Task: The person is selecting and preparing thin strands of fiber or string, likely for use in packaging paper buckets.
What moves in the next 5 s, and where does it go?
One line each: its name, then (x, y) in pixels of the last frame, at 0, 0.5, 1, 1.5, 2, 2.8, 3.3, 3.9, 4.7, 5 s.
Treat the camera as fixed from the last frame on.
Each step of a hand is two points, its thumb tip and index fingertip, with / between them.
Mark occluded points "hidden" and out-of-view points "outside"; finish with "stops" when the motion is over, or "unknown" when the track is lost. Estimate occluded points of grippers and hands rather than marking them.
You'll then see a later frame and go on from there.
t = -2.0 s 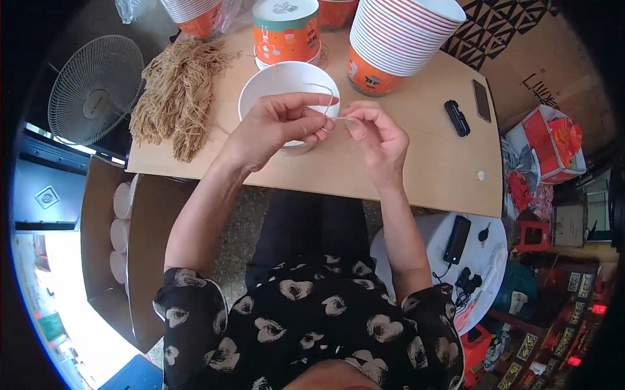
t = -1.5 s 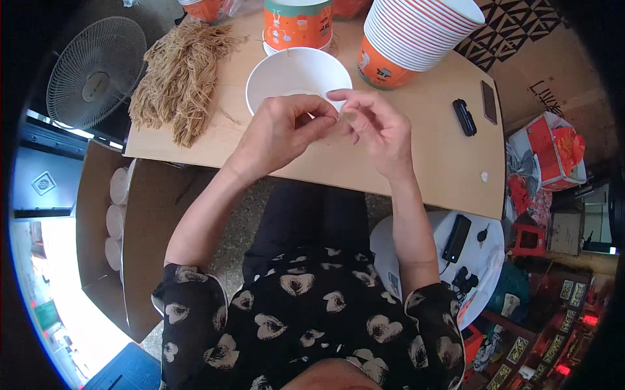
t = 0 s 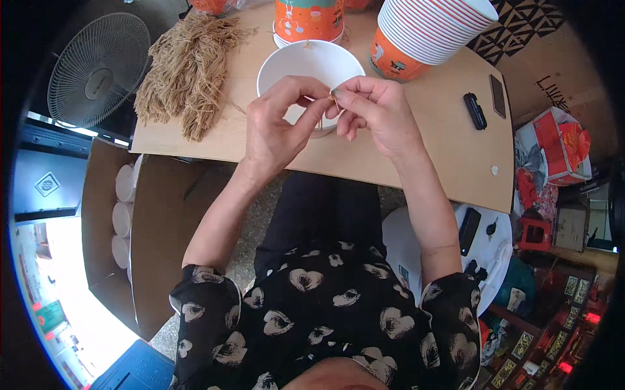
thin tan twine strand: (331, 96) (337, 95) (342, 96) (344, 94) (332, 90) (336, 93) (339, 107) (346, 104) stops
left hand: (325, 103)/(322, 95) (327, 104)/(325, 82) (329, 105)/(331, 98) (332, 107)/(335, 94) (320, 114)/(334, 99) (329, 98)/(330, 98) (337, 101)/(336, 99) (340, 112)/(343, 104) stops
right hand: (340, 92)/(333, 98) (348, 79)/(340, 86) (354, 74)/(350, 96) (350, 76)/(346, 92) (336, 84)/(338, 104) (355, 103)/(352, 92) (347, 114)/(352, 107) (354, 106)/(353, 104) stops

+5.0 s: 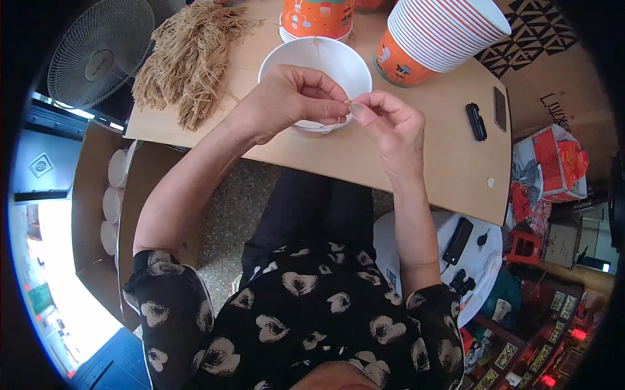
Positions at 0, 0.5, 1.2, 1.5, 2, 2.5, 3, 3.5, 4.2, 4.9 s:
left hand: (341, 111)/(343, 104) (341, 107)/(344, 106) (340, 107)/(341, 105) (339, 99)/(340, 102) (336, 98)/(337, 101) (337, 99)/(338, 101) (339, 94)/(339, 99) (342, 97)/(343, 102) (341, 109)/(339, 101) (335, 106)/(339, 103)
right hand: (357, 107)/(353, 105) (354, 109)/(353, 107) (354, 105)/(353, 104) (351, 108)/(352, 107) (352, 109)/(354, 105) (344, 118)/(351, 112) (344, 115)/(350, 112) (354, 104)/(355, 103) (358, 104)/(354, 101) (350, 108)/(351, 102)

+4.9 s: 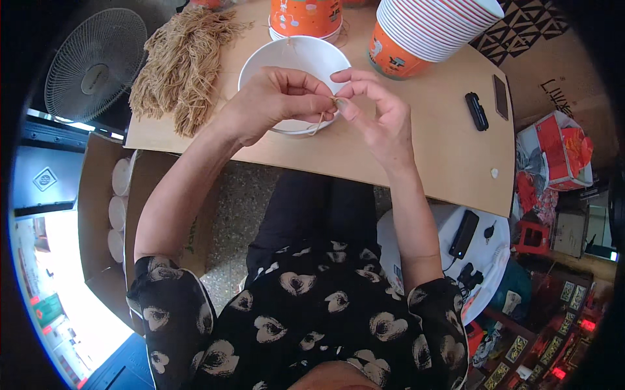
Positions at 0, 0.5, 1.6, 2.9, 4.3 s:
paper bucket with white interior: (296, 83) (295, 84) (295, 84) (301, 89) (299, 96)
left hand: (324, 104)/(329, 101) (330, 107)/(331, 102) (323, 110)/(323, 104) (325, 111)/(321, 109) (323, 121)/(324, 105)

